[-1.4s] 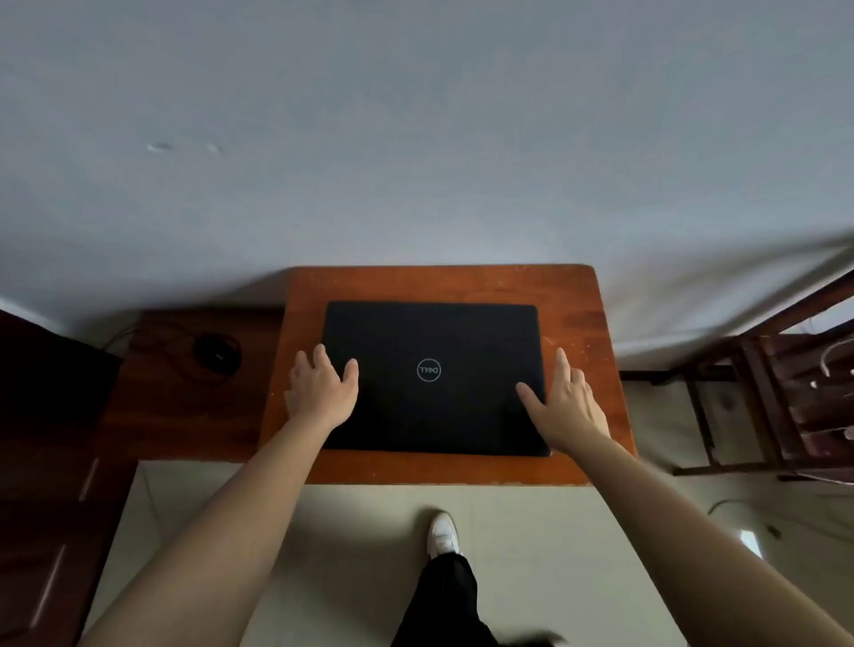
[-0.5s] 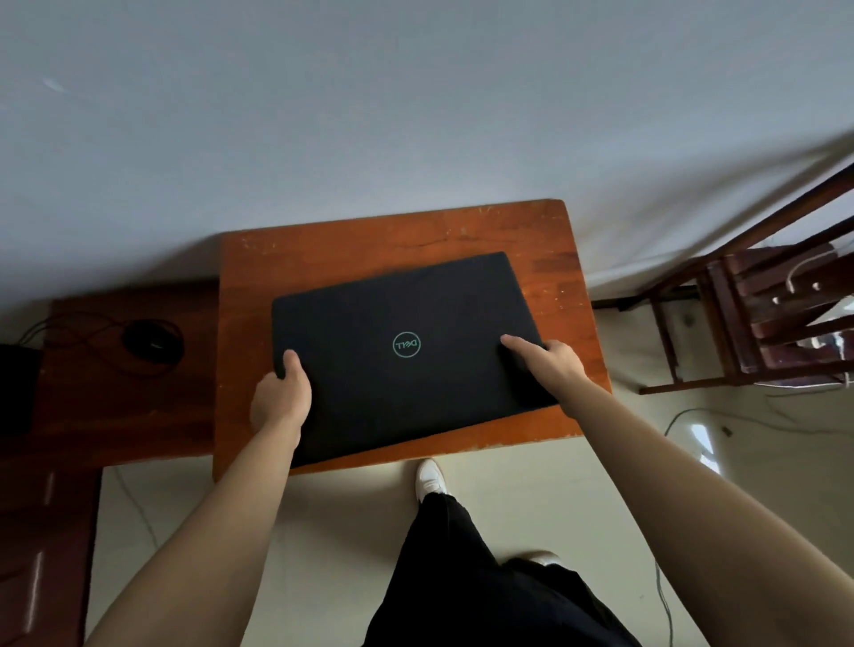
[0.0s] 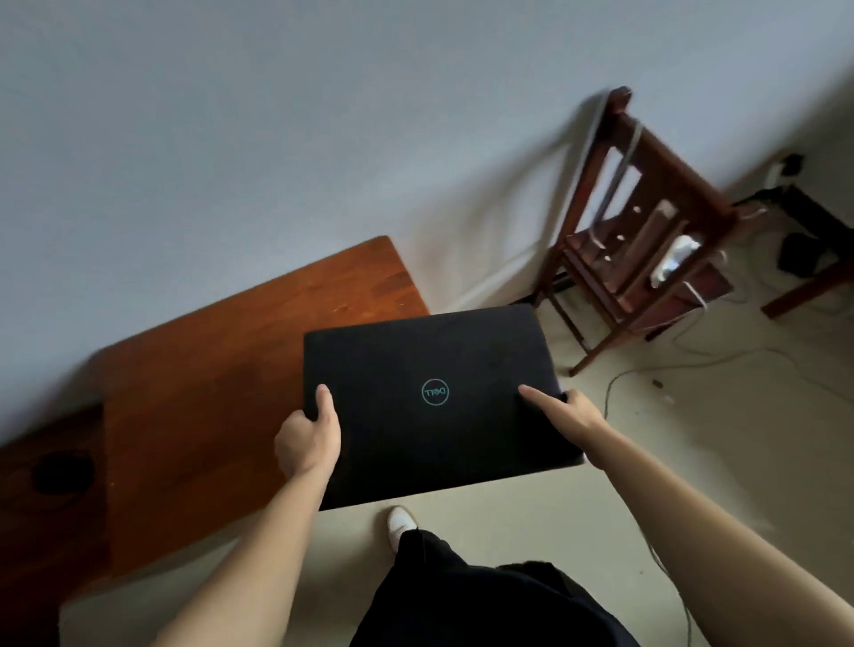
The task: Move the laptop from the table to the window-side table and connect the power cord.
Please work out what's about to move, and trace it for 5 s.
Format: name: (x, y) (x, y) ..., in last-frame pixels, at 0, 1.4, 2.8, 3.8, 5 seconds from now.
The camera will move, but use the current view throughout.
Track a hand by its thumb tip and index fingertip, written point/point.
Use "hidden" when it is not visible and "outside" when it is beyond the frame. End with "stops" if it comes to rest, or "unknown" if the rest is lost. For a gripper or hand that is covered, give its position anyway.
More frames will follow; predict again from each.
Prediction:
black Dell laptop: (436, 399) outside outside stops
left hand: (319, 387)/(323, 434) outside outside outside outside
right hand: (519, 385)/(547, 398) outside outside outside outside

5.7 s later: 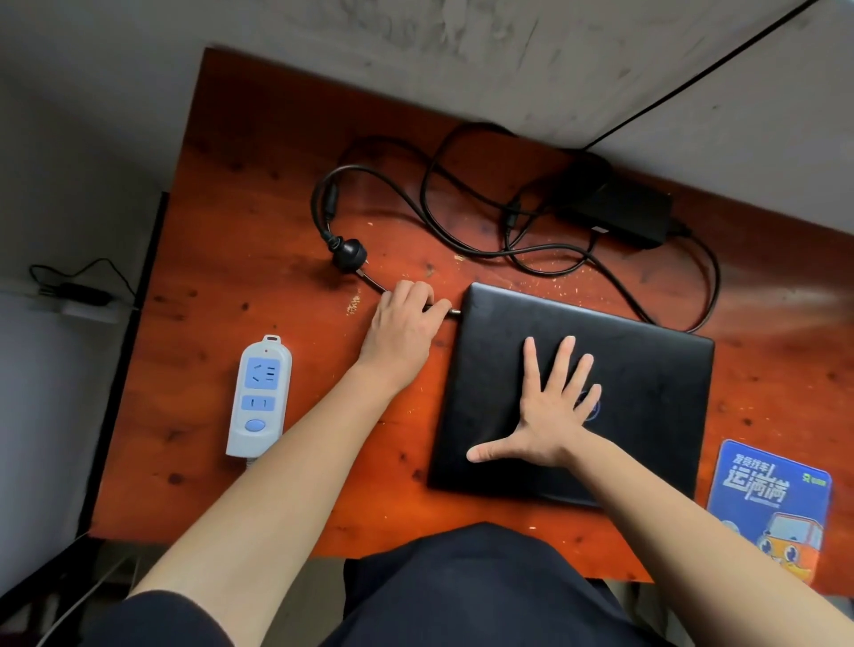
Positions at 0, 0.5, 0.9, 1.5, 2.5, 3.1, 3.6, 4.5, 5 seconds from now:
black power cord with adapter: (487, 233) (485, 235) (485, 234) (490, 233) (495, 227) (495, 227) (495, 212) (513, 261) (525, 279)
white and blue power strip: (259, 399) (259, 399) (259, 399) (259, 399) (259, 399) (269, 376) (275, 375) (312, 438) (331, 457)
left hand: (417, 317)/(436, 300) (419, 315)/(437, 298) (418, 310)/(444, 293) (425, 296)/(425, 289) (351, 378)/(333, 321) (295, 400)/(243, 382) (293, 395)/(230, 366) (325, 475)/(283, 463) (353, 496)/(309, 495)
right hand: (462, 458)/(528, 340) (461, 460)/(526, 339) (463, 457)/(526, 339) (465, 457)/(528, 339) (479, 450)/(531, 346) (432, 366)/(429, 298) (308, 236)/(300, 222) (392, 476)/(392, 452) (393, 514)/(391, 479)

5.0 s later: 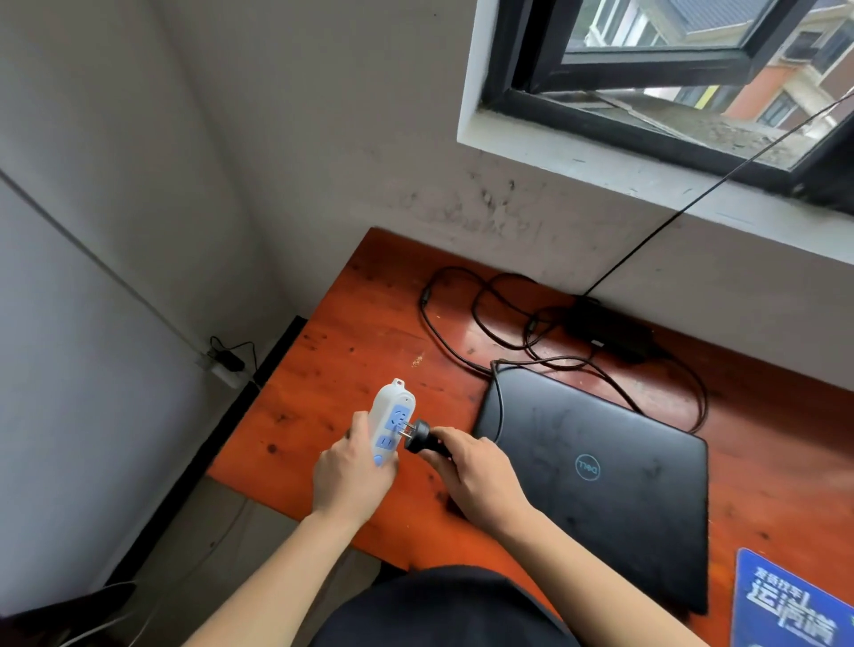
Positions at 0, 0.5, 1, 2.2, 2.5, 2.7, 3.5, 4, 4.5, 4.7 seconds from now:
white and blue power strip: (388, 424) (389, 434) (394, 437) (383, 462) (395, 446) (398, 445) (393, 414) (406, 394) (404, 381) (404, 389)
left hand: (396, 458)/(371, 436) (399, 469)/(373, 450) (396, 476)/(376, 457) (382, 393)/(413, 443) (399, 394)/(423, 438) (397, 403)/(426, 470) (383, 363)/(422, 444) (423, 345)/(427, 404) (416, 332)/(412, 363) (437, 390)/(402, 375)
right hand: (424, 448)/(426, 434) (430, 462)/(434, 444) (432, 457)/(447, 457) (432, 467)/(433, 445) (441, 454)/(456, 445) (443, 451)/(463, 445) (438, 405)/(463, 402) (450, 405)/(467, 400) (461, 385)/(475, 396) (472, 389)/(467, 378)

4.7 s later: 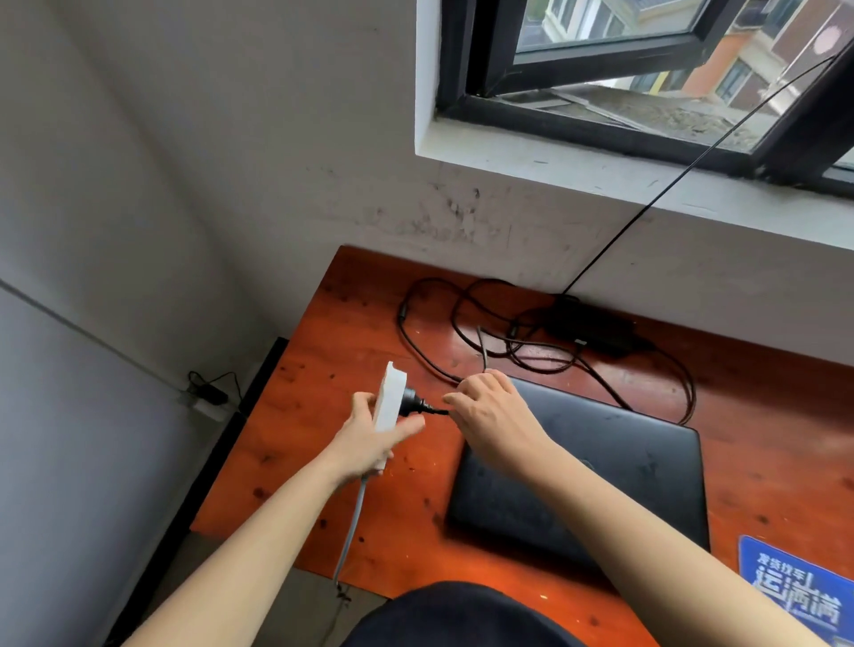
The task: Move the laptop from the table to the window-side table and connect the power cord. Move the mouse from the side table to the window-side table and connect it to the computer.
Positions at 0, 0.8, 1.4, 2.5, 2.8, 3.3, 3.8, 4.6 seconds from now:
white and blue power strip: (387, 415) (358, 395) (368, 428) hidden hidden hidden hidden hidden
left hand: (419, 418)/(383, 403) (361, 403)/(343, 386) (386, 425)/(355, 391) unknown
right hand: (455, 411)/(450, 399) (472, 475)/(486, 421) (523, 496)/(520, 463) unknown

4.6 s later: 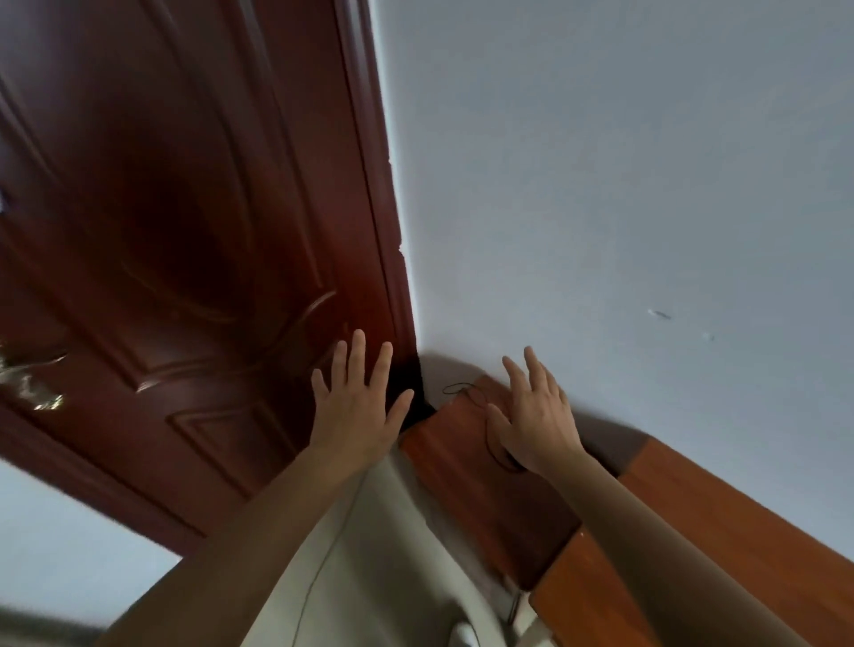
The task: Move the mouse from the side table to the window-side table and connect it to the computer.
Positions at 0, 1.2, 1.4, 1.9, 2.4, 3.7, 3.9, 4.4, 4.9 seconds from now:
black wired mouse: (518, 442) (518, 442) (518, 442) (512, 439) (496, 448) hidden hidden hidden hidden
left hand: (407, 390)/(382, 344) (471, 369)/(487, 347) (469, 390)/(479, 372) (475, 385)/(460, 390) (447, 382)/(458, 373) outside unknown
right hand: (487, 403)/(508, 358) (506, 425)/(533, 422) (499, 443)/(530, 441) (496, 445)/(519, 435) (479, 449)/(511, 449) unknown

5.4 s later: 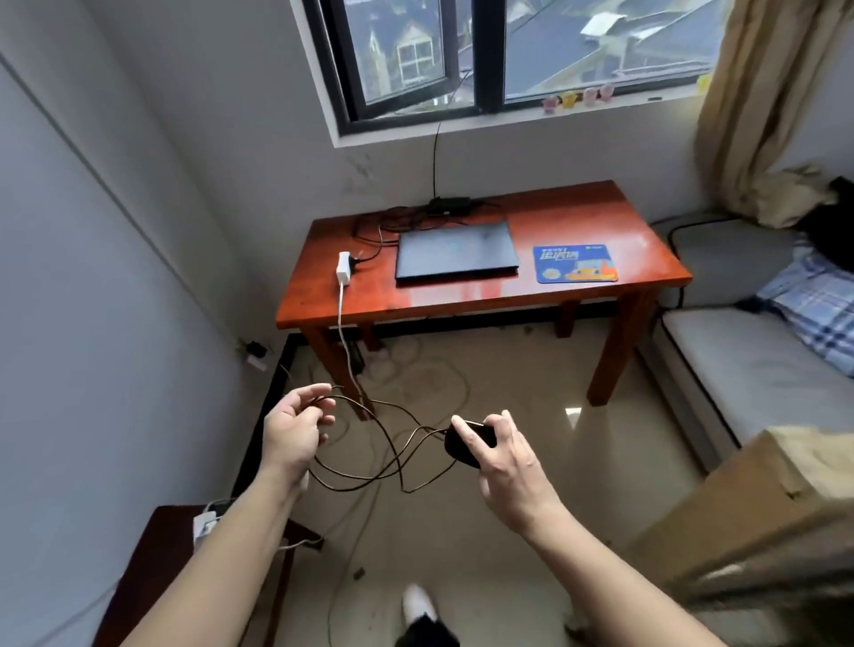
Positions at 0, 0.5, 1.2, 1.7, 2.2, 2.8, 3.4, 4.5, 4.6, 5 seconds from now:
black wired mouse: (470, 443) (516, 239) (561, 207) (572, 241) stops
left hand: (316, 415)/(331, 391) (399, 189)/(406, 172) (468, 222)/(470, 220) (478, 239)/(475, 240) (451, 241)/(454, 242) (454, 233)/(456, 235) (453, 242)/(434, 252) (425, 205)/(420, 201) (422, 202)/(420, 200) (427, 190)/(424, 191)
right hand: (502, 476)/(464, 423) (524, 263)/(514, 226) (557, 218)/(564, 198) (565, 245)/(579, 235) (519, 230)/(518, 219) (510, 233)/(507, 230) (507, 248)/(509, 247) (522, 198)/(520, 202) (518, 205)/(513, 208) (498, 237)/(514, 251)

